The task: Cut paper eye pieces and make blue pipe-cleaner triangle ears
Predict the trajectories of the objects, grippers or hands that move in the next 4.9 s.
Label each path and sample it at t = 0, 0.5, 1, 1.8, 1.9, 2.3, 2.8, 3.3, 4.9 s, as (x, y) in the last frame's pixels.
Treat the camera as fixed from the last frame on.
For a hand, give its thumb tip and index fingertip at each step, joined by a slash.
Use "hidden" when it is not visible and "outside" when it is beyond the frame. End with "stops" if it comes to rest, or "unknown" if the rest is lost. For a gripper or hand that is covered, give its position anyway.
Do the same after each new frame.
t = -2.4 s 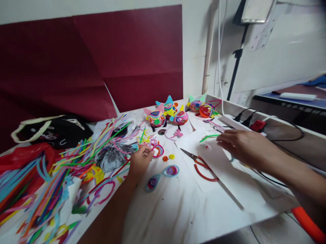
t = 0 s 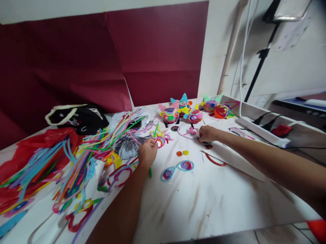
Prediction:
red-handled scissors: (211, 152) (222, 135) (238, 124) (244, 132) (238, 135) (230, 155) (230, 175) (228, 178) (226, 179)
white paper sheet with cutouts: (224, 155) (217, 151) (219, 151) (222, 155) (220, 158) (224, 182) (223, 180) (227, 185) (223, 174)
green pipe cleaner: (153, 150) (153, 151) (151, 161) stops
left hand: (156, 144)/(156, 144) (156, 144)/(156, 144) (201, 161)/(199, 154) (214, 171)/(214, 175) (217, 182)/(218, 186) (238, 214)/(233, 216) (247, 221)/(255, 201) (246, 224)/(245, 201) (227, 199)/(225, 196)
right hand: (200, 142)/(202, 139) (213, 118)/(212, 119) (238, 107)/(244, 107) (250, 117)/(254, 117) (243, 121)/(246, 120) (232, 136)/(234, 136) (234, 157)/(232, 152) (215, 144)/(210, 140) unknown

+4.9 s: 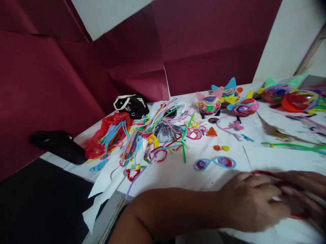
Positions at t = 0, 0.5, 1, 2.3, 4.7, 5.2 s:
red-handled scissors: (285, 190) (281, 172) stops
white paper sheet with cutouts: (280, 183) (289, 173) stops
left hand: (283, 211)/(278, 207) (259, 182)/(258, 178) (156, 142)/(162, 144) (157, 117)/(155, 120) (179, 127)/(181, 127) (183, 131)/(184, 130)

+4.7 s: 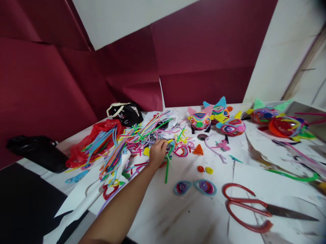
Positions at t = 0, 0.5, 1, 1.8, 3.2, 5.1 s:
left hand: (166, 143)/(168, 142) (170, 147)/(171, 145) (172, 151)/(172, 149) (162, 142)/(164, 141) (169, 146)/(170, 145) (110, 159)/(108, 159)

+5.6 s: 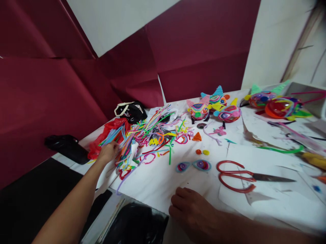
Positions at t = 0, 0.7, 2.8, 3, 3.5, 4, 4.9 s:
light blue pipe cleaner: hidden hidden (110, 138) (109, 130) (179, 136) (224, 136) (196, 150)
left hand: (118, 147)/(119, 147) (121, 145)/(121, 147) (110, 144)/(108, 147) (105, 139)/(108, 140) (182, 141)/(181, 144) (207, 142)/(208, 144) (213, 138)/(213, 146)
right hand: (175, 218)/(177, 220) (174, 219)/(177, 219) (174, 218)/(176, 218) (176, 217)/(178, 220) (194, 146)/(194, 139) (227, 132)/(226, 139) (229, 141)/(225, 130)

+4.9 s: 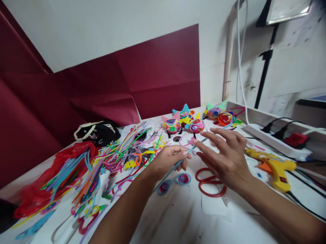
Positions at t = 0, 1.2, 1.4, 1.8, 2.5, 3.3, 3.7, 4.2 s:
light blue pipe cleaner: (176, 166) (193, 140) (194, 139) (190, 145) (190, 149) (191, 151) stops
left hand: (189, 152)/(190, 159) (176, 145)/(179, 151) (176, 148)/(179, 152) (179, 149)/(178, 148) (180, 151)/(181, 151) (178, 150)/(180, 150) (180, 152)/(180, 153) (180, 153)/(180, 154)
right hand: (201, 152)/(196, 143) (214, 142)/(212, 140) (212, 143)/(214, 144) (204, 152)/(202, 152) (202, 155)/(198, 155) (202, 156)/(200, 156) stops

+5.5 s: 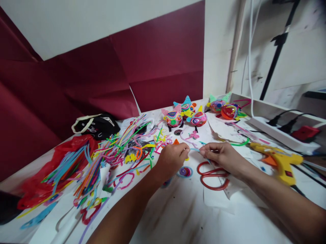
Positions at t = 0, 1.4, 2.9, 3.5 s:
light blue pipe cleaner: (194, 150) (191, 142) (193, 141) (185, 164)
left hand: (188, 149)/(189, 156) (186, 140)/(187, 143) (190, 142)/(191, 147) (194, 146)/(195, 149)
right hand: (199, 152)/(201, 155) (197, 143)/(199, 148) (197, 137)/(198, 142) (200, 136)/(202, 140)

